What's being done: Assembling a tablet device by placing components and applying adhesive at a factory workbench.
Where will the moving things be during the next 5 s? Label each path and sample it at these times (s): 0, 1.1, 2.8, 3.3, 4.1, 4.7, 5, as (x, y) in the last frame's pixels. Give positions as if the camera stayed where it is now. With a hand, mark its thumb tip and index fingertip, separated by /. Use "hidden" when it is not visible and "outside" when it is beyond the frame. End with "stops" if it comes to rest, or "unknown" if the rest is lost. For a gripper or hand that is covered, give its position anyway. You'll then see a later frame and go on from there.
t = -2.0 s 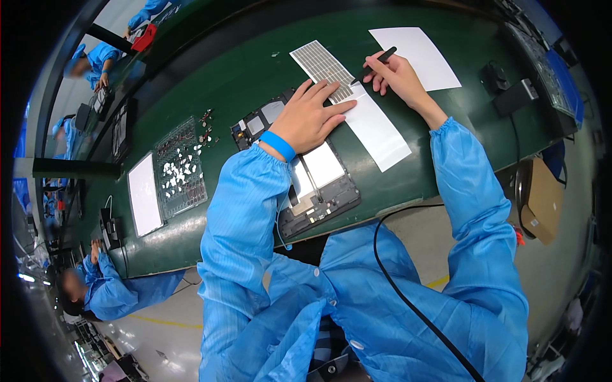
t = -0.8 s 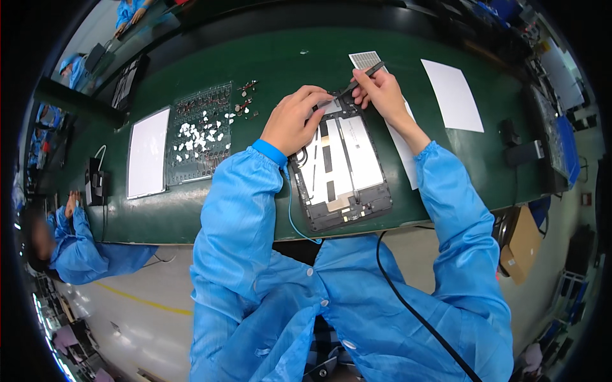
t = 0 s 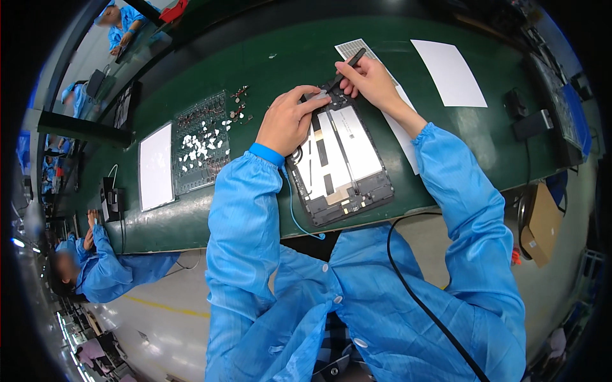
black tweezers: (345, 69) (363, 63) (343, 72) (372, 91) hidden hidden (401, 72)
open tablet chassis: (337, 156) (335, 157) (335, 157) (325, 149) (281, 20) (235, 36) (235, 36)
left hand: (308, 109)/(326, 100) (239, 122)/(234, 118) (327, 106)/(322, 102) (302, 101)/(296, 89) (302, 80)/(289, 69) (315, 86)/(315, 79) (319, 90)/(319, 82)
right hand: (336, 65)/(338, 73) (348, 64)/(338, 58) (336, 99)/(333, 83) (362, 109)/(374, 103) (314, 4)/outside (323, 17)/(321, 10) (391, 72)/(387, 64)

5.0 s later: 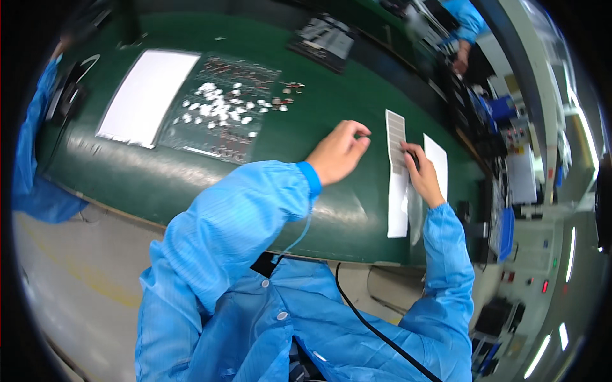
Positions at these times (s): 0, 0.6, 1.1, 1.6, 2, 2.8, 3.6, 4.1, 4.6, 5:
black tweezers: (413, 158) (366, 131) (342, 130) (345, 135) (343, 134) (345, 137) (352, 138) stops
right hand: (407, 154)/(406, 146) (344, 158)/(352, 139) (325, 156)/(333, 137) (328, 158)/(333, 140) (326, 158)/(330, 139) (327, 161)/(331, 140) (338, 162)/(338, 143) unknown

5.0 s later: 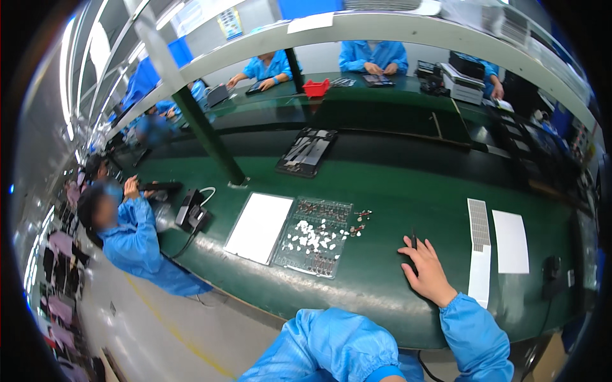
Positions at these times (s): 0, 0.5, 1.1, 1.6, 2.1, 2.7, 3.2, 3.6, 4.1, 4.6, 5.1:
black tweezers: (414, 243) (410, 245) (407, 246) (409, 243) (408, 243) (406, 243) (410, 240) (413, 240) (430, 232) (421, 233) (425, 234)

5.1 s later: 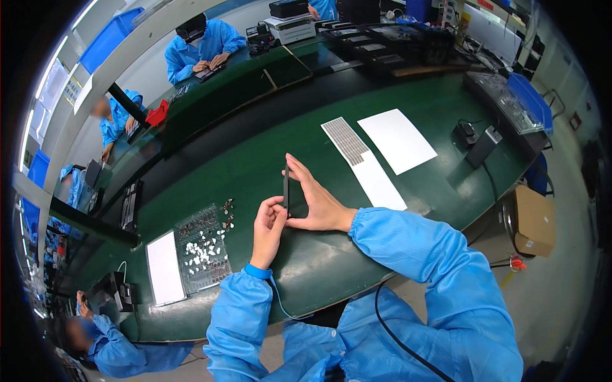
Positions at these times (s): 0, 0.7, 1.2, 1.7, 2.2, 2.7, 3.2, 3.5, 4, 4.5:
black tweezers: (286, 189) (283, 204) (282, 207) (285, 212) (287, 214) stops
right hand: (286, 220)/(287, 161) (286, 232)/(278, 173) (289, 239)/(277, 178) (295, 244)/(276, 179) stops

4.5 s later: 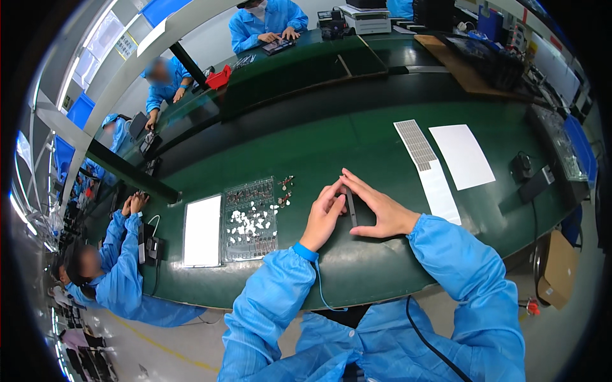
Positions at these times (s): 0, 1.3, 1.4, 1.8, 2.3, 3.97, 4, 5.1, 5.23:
black tweezers: (351, 203) (360, 205) (364, 204) (389, 187) (308, 104) hidden hidden (470, 179) (458, 153)
open tablet chassis: hidden hidden hidden (276, 75) (276, 75) (308, 90) (322, 93) (361, 229) (361, 230)
left hand: (342, 197)/(343, 177) (349, 197)/(350, 177) (351, 198)/(350, 177) (354, 199)/(356, 183) (352, 209)/(361, 203) (336, 188)/(351, 183) (335, 187)/(353, 183) (334, 223)/(330, 194) (365, 217)/(372, 197)

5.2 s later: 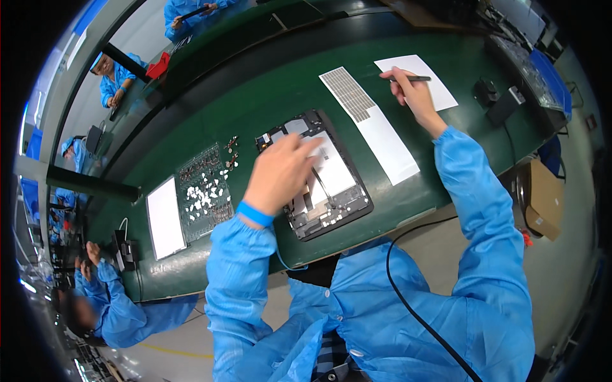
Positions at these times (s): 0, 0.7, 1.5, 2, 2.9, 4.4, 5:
black tweezers: (408, 78) (382, 90) (393, 77) (297, 113) (295, 128) (380, 89) (328, 108)
open tablet chassis: (318, 176) (318, 176) (318, 176) (329, 193) (333, 195) (330, 200) (333, 193)
left hand: (314, 159)/(318, 137) (356, 135)/(365, 126) (286, 122)/(289, 105) (268, 155)/(274, 143) (263, 175)/(282, 165) (361, 136)/(370, 126) (291, 147)/(297, 139)
right hand: (395, 73)/(384, 74) (373, 88)/(372, 95) (382, 77)/(378, 82) (286, 116)/(291, 122) (285, 136)/(290, 139) (372, 87)/(371, 91) (319, 106)/(322, 111)

